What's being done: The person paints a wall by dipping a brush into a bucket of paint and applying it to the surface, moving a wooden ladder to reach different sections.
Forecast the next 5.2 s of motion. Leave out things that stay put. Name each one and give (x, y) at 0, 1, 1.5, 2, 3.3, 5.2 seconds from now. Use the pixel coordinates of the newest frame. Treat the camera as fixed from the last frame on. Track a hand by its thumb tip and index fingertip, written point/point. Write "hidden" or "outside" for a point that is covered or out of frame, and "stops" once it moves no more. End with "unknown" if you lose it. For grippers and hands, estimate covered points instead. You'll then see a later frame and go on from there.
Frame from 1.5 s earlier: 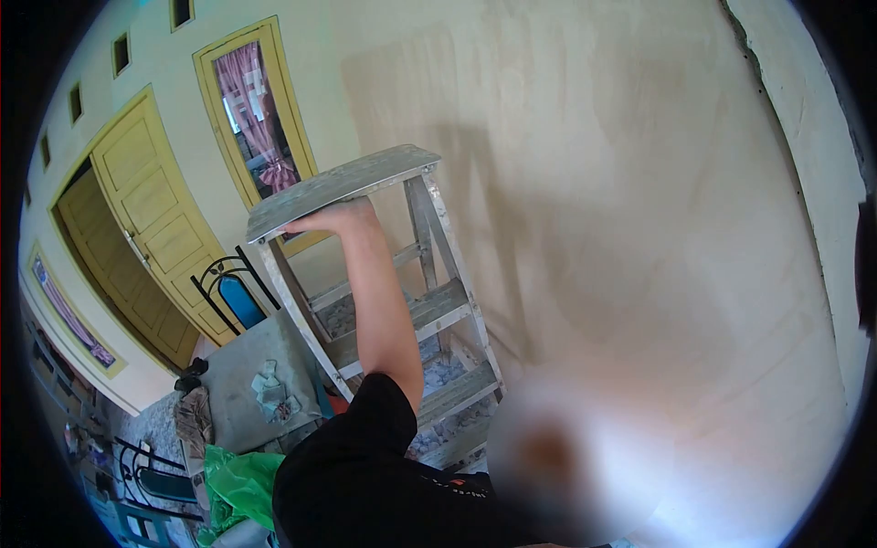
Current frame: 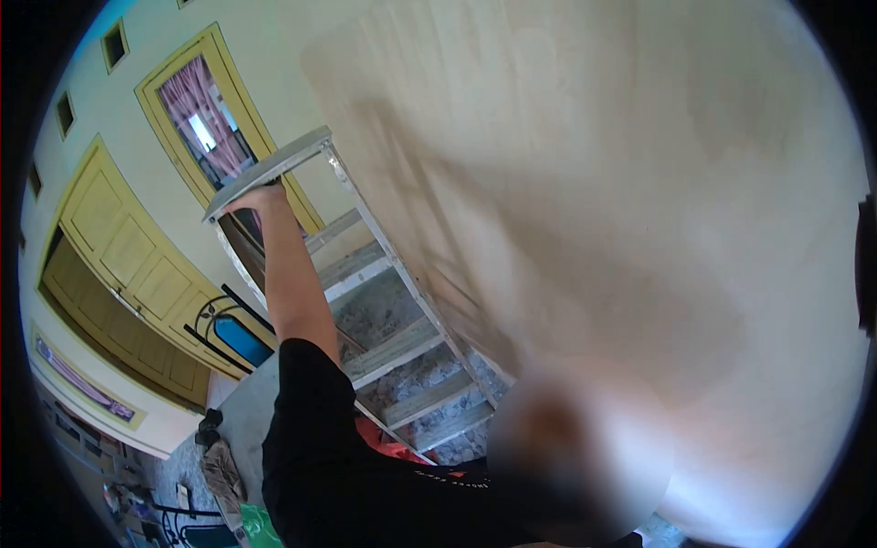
small white paint bucket with red rim: hidden (487, 386) (450, 382) (445, 383) (449, 387) hidden
paintbrush with red-tipped handle: hidden (508, 395) (467, 392) (459, 391) (462, 401) hidden
left hand: (220, 214)/(229, 173) (214, 306)/(215, 295) (220, 273)/(230, 267) (221, 250)/(235, 244) (300, 114)/(299, 143) unknown
right hand: (572, 427)/(574, 423) (511, 386)/(513, 384) (466, 383)/(473, 383) (458, 383)/(466, 384) (463, 399)/(474, 401) unknown

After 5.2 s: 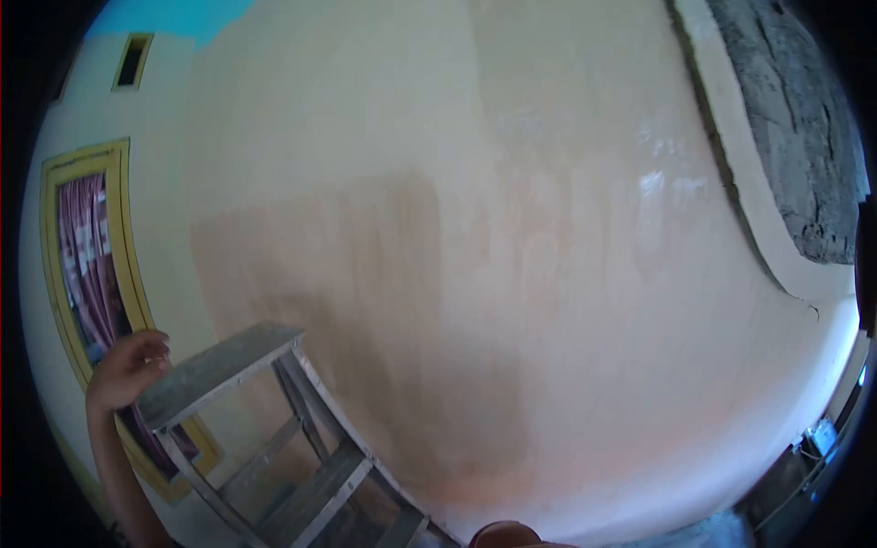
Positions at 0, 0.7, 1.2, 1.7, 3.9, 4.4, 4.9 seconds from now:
paint-spattered grey stepladder: (312, 486) (312, 486) (317, 505) (317, 499) hidden (321, 495) (323, 484)
paintbrush with red-tipped handle: hidden (513, 545) outside outside hidden (509, 532) (500, 530)

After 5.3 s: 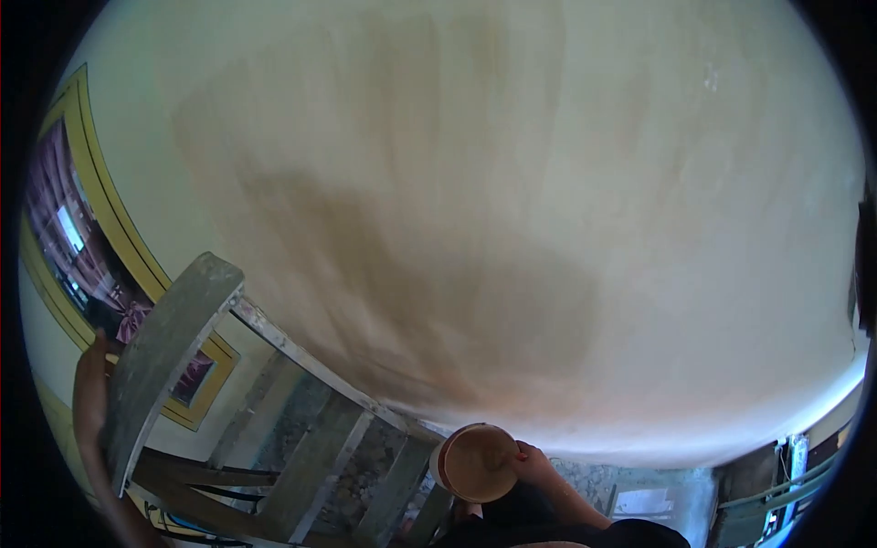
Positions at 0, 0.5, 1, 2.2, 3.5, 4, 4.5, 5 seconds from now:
paint-spattered grey stepladder: (312, 466) (259, 442) (270, 452) (242, 418) stops
small white paint bucket with red rim: (477, 463) (476, 422) (473, 413) (479, 358) (450, 304) (451, 290) (454, 280) (448, 309)
paintbrush with red-tipped handle: (503, 456) (511, 407) (515, 391) hidden (527, 312) (468, 301) (468, 279) (510, 328)
left hand: (94, 334)/(110, 359) (91, 349)/(116, 382) (99, 358)/(117, 379) (254, 226)/(282, 185) (394, 283)/(390, 295) (391, 271)/(393, 276) (398, 264)/(398, 272) (394, 287)/(395, 288)
right hand: (505, 456)/(508, 449) (516, 404)/(516, 397) (509, 382)/(509, 377) (527, 371)/(522, 346) (521, 298)/(527, 229) (465, 307)/(491, 303) (462, 269)/(489, 282) (534, 339)/(540, 324)

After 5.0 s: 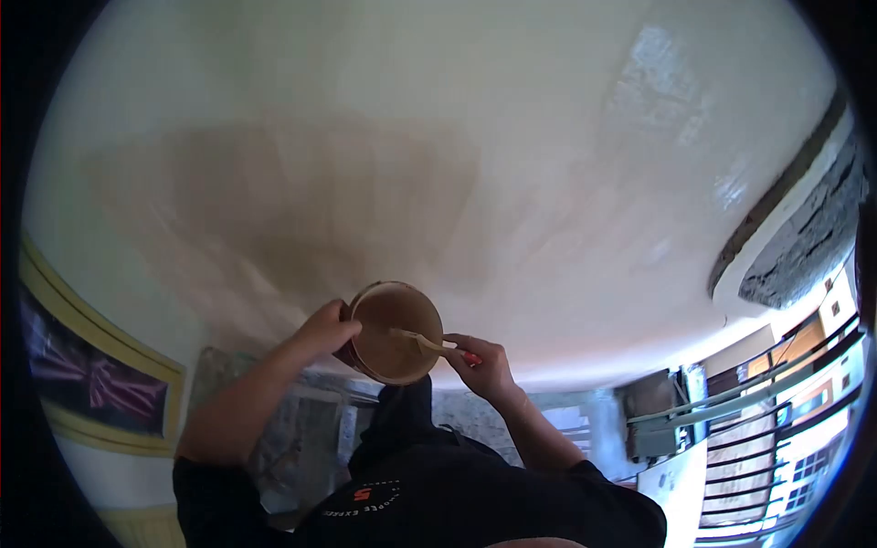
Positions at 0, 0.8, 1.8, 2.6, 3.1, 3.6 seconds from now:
small white paint bucket with red rim: (392, 333) (394, 349) (388, 361) (390, 349) (397, 352) (397, 352)
paintbrush with red-tipped handle: (433, 347) (432, 371) (425, 382) (475, 333) (775, 54) hidden
left hand: (358, 327)/(354, 322) (360, 340)/(352, 332) (361, 348)/(349, 334) (355, 340)/(351, 335) (361, 340)/(360, 336) (361, 339)/(361, 344)
right hand: (447, 352)/(449, 342) (436, 376)/(434, 364) (429, 378)/(428, 377) (525, 318)/(500, 327) (823, 131)/(811, 124) unknown

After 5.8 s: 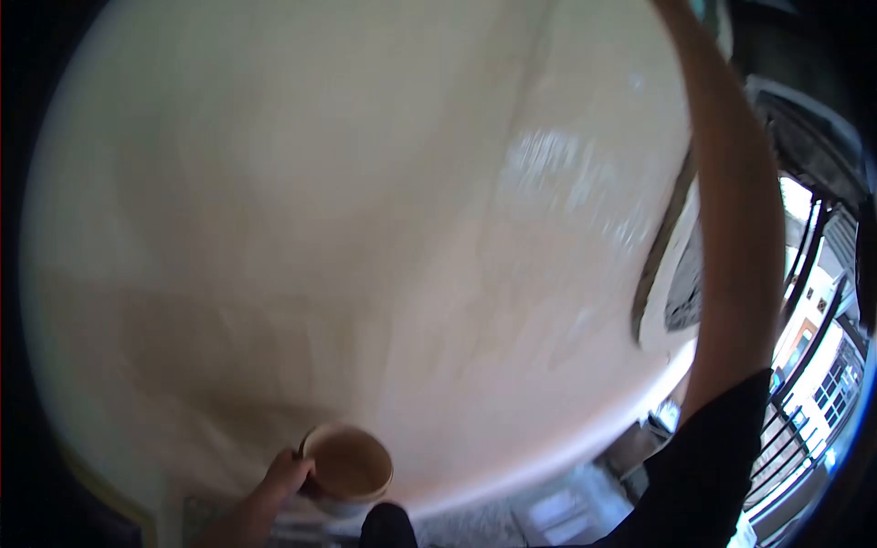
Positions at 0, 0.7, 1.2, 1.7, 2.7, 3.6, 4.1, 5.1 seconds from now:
paintbrush with red-tipped handle: hidden (549, 80) outside outside outside (516, 230) (596, 18) (552, 189)
right hand: outside (560, 101)/(563, 84) outside outside outside (527, 257)/(533, 237) (597, 29)/(602, 12) (541, 183)/(544, 171)

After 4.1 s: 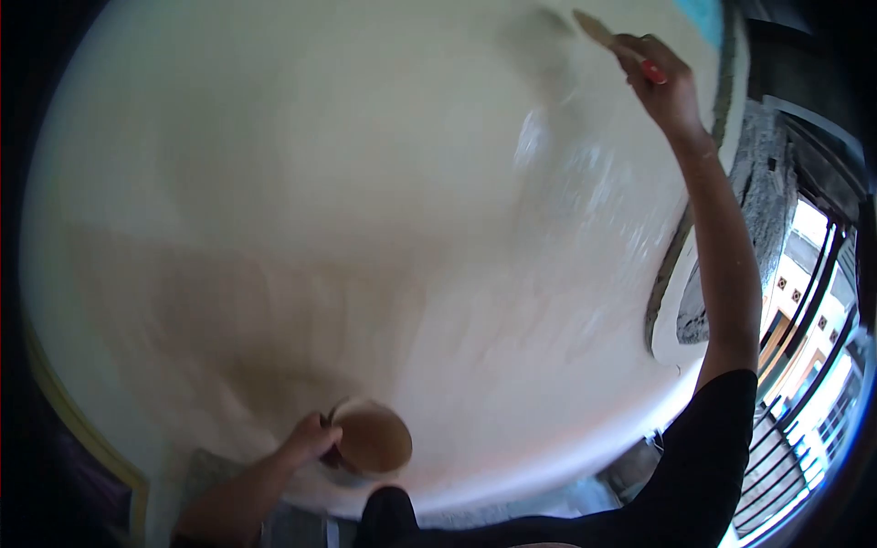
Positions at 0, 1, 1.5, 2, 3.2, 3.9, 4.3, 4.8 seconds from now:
paintbrush with red-tipped handle: (615, 45) (576, 183) (490, 336) (585, 159) outside outside (619, 15) (554, 184)
right hand: (616, 55)/(620, 40) (567, 177)/(570, 168) (493, 358)/(498, 347) (584, 178)/(590, 166) outside outside (634, 16)/(624, 12) (573, 176)/(569, 179)

